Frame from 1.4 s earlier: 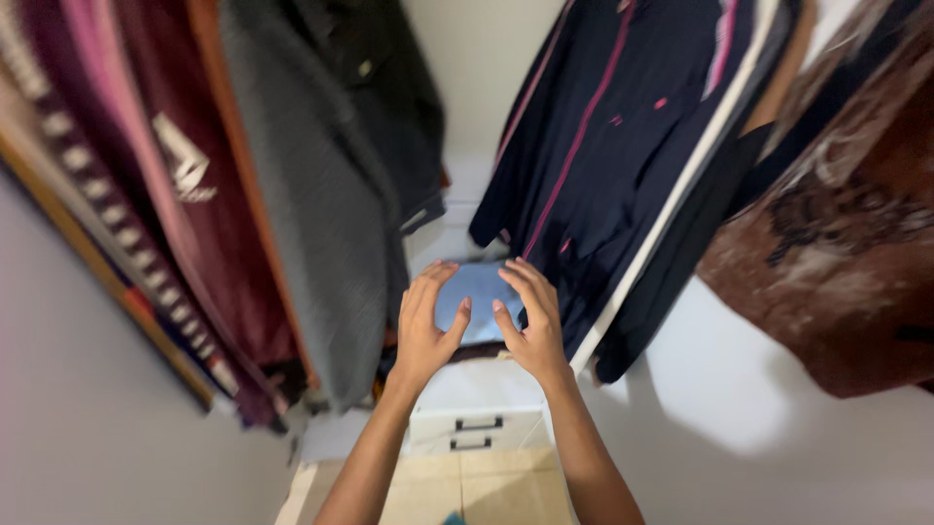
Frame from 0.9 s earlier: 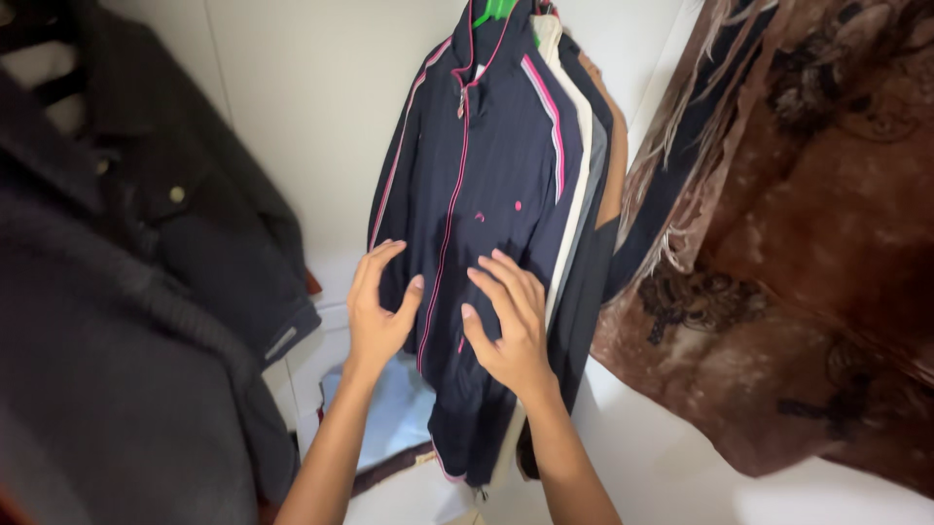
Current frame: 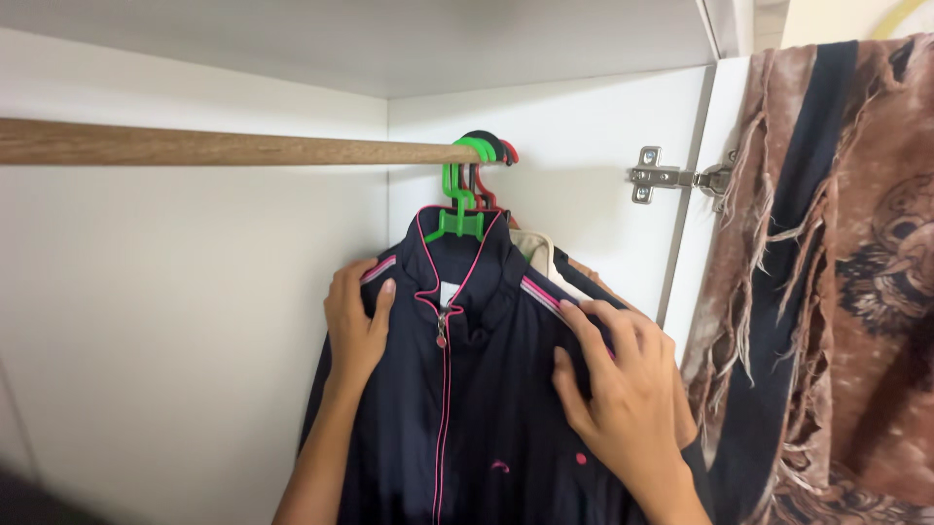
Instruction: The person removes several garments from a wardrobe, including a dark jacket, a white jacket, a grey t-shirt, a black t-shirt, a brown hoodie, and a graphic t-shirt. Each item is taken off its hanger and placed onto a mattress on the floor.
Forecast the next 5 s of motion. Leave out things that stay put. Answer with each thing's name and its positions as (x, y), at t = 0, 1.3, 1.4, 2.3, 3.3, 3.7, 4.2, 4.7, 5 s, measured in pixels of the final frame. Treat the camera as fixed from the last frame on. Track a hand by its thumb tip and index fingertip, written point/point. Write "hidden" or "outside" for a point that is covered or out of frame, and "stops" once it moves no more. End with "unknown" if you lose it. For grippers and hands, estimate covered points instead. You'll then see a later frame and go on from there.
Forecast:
navy jacket with pink trim on green hanger: (467, 401) (518, 518) outside hidden outside outside outside outside outside
left hand: (389, 281)/(372, 263) (403, 452)/(398, 455) (456, 485)/(453, 486) outside outside outside outside outside outside
right hand: (561, 355)/(567, 307) (660, 522)/(675, 496) outside unknown

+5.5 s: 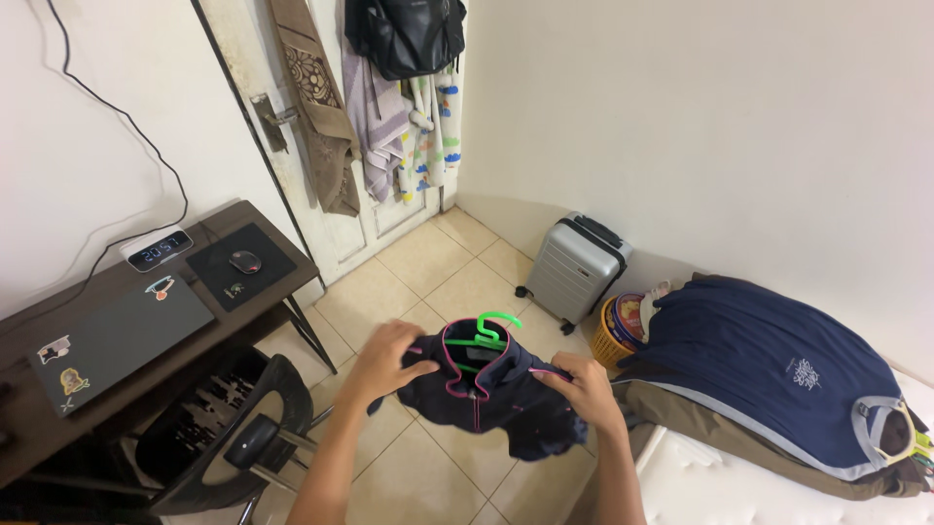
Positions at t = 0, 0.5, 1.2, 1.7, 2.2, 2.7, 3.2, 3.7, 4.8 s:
navy jacket with pink trim on green hanger: (482, 394) (503, 376) (585, 332) (580, 279) (563, 262) (612, 266) (659, 274) (663, 264) (778, 315)
left hand: (435, 366)/(419, 341) (486, 315)/(471, 309) (561, 264)/(555, 254) (567, 189)/(554, 186) (566, 192)/(557, 189) (630, 187)/(622, 188) (688, 194)/(682, 197) (705, 198)/(706, 201) (886, 283)/(887, 279)
right hand: (538, 374)/(560, 378) (575, 345)/(591, 347) (660, 330)/(678, 338) (644, 253)/(658, 274) (631, 256)/(640, 278) (675, 275)/(674, 294) (698, 293)/(689, 310) (686, 273)/(664, 282) (867, 354)/(837, 360)

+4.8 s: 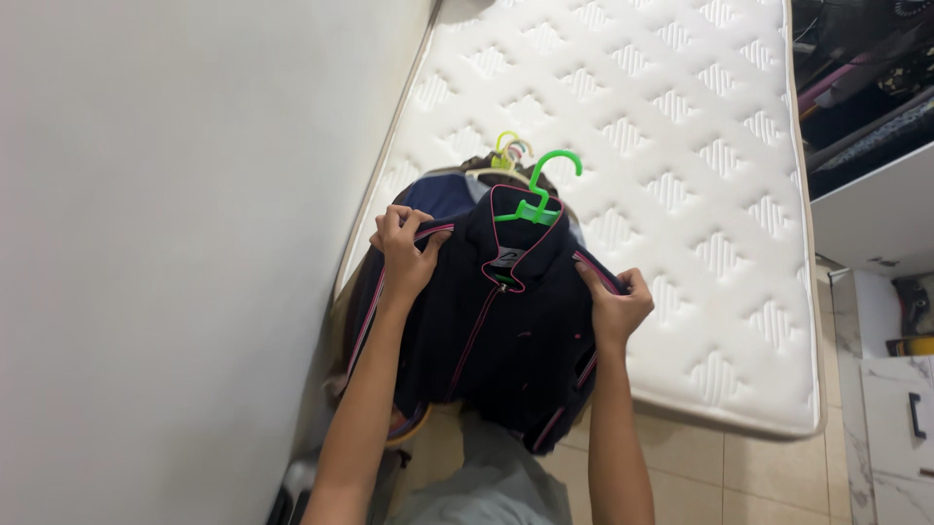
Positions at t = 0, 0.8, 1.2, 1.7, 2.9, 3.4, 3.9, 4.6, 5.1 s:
navy jacket with pink trim on green hanger: (489, 321) (484, 302) (485, 294) (493, 269) stops
left hand: (453, 233)/(434, 227) (465, 197)/(454, 191) (469, 193)/(457, 189) (534, 159)/(514, 142) (803, 474)/(818, 447) outside outside outside outside
right hand: (584, 264)/(614, 296) (540, 215)/(567, 227) (543, 210)/(569, 224) (571, 176)/(579, 178) (794, 506)/(826, 508) outside outside outside outside

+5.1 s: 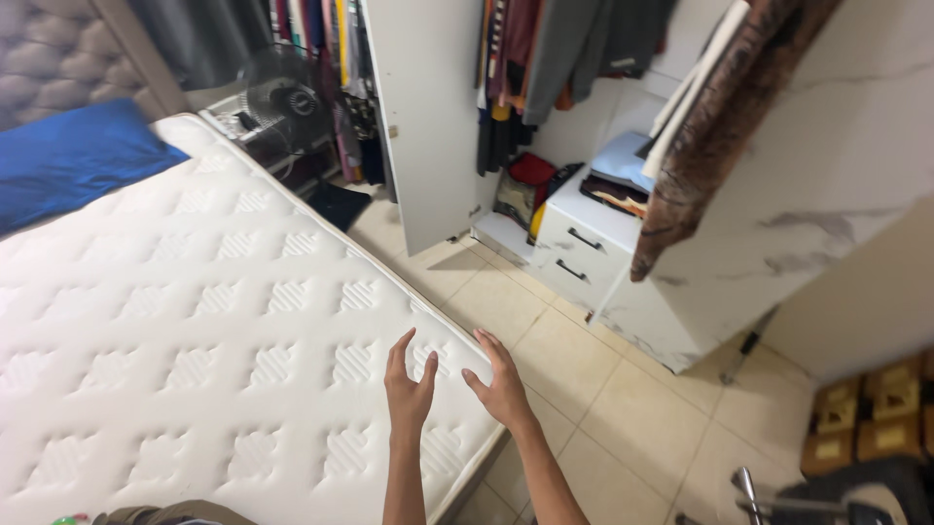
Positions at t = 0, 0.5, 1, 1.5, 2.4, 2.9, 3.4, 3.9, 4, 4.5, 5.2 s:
left hand: (434, 351)/(413, 327) (522, 293)/(509, 277) (659, 270)/(651, 248) (602, 228)/(593, 212) (499, 119)/(495, 105) (454, 104)/(445, 89) (469, 63)/(464, 57) (495, 46)/(493, 27) (509, 52)/(509, 32) (531, 111)/(549, 106) (601, 102)/(619, 76)
right hand: (465, 372)/(477, 330) (565, 312)/(572, 277) (674, 296)/(683, 276) (619, 252)/(622, 236) (540, 149)/(549, 140) (484, 128)/(488, 121) (487, 72)/(481, 73) (520, 58)/(524, 52) (533, 65)/(546, 58) (546, 109)/(566, 109) (606, 125)/(631, 101)

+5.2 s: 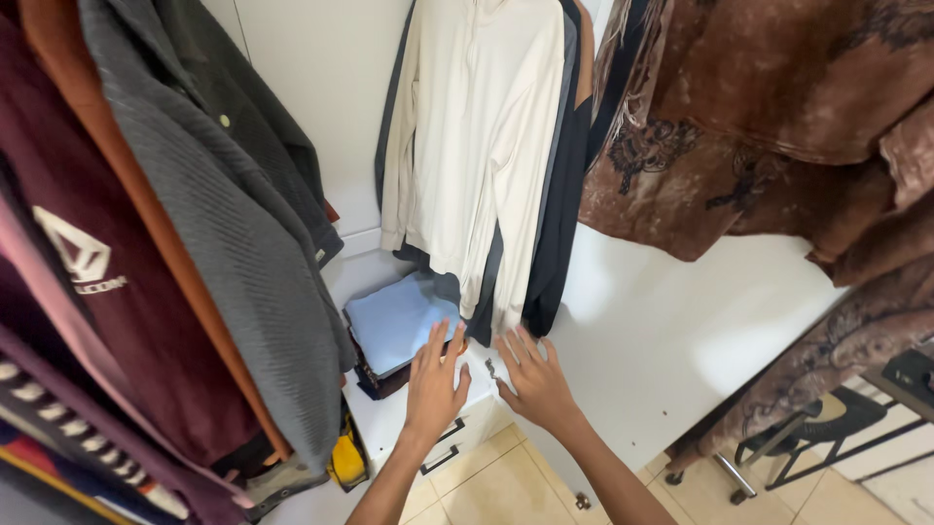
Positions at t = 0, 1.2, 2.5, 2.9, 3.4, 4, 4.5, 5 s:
cream zip jacket on green hanger: (470, 139) (466, 62) (453, 108) (489, 243) (567, 429) outside outside outside
left hand: (465, 369)/(458, 327) outside (409, 117)/(407, 125) (426, 229)/(424, 231) (545, 333)/(531, 329) (650, 515)/(665, 494) outside outside
right hand: (500, 384)/(500, 339) (525, 37)/outside (507, 44)/(504, 30) (551, 247)/(567, 246) outside outside outside outside

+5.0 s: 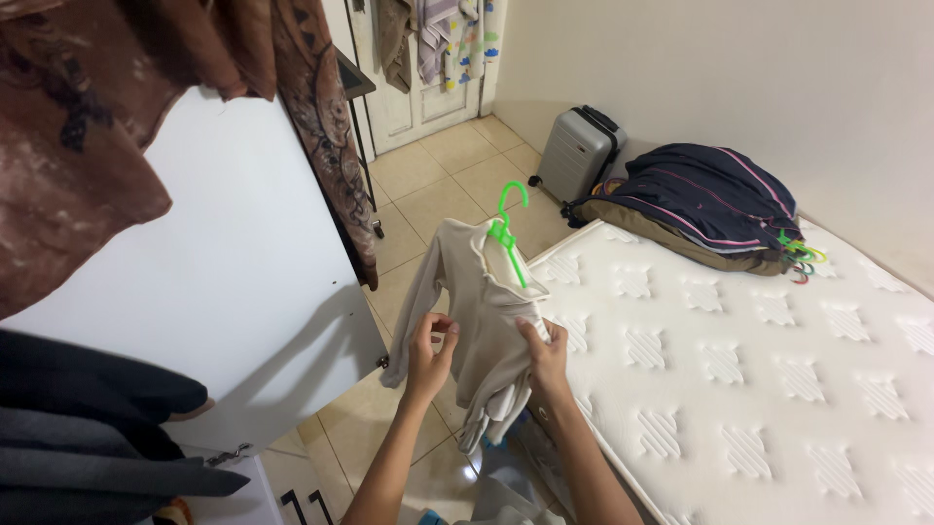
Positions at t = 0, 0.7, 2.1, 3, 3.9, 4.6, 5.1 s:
cream zip jacket on green hanger: (482, 328) (506, 256) (415, 200) (497, 140) (461, 108) (456, 86) (546, 115)
left hand: (457, 325)/(451, 323) (482, 247)/(476, 247) (409, 190)/(393, 178) (462, 117)/(453, 109) (436, 72)/(434, 69) (425, 47)/(424, 46) (516, 52)/(515, 48)
right hand: (519, 321)/(514, 330) (530, 252)/(528, 260) (428, 200)/(424, 205) (511, 144)/(509, 151) (466, 103)/(464, 116) (479, 81)/(484, 89) (562, 114)/(561, 116)

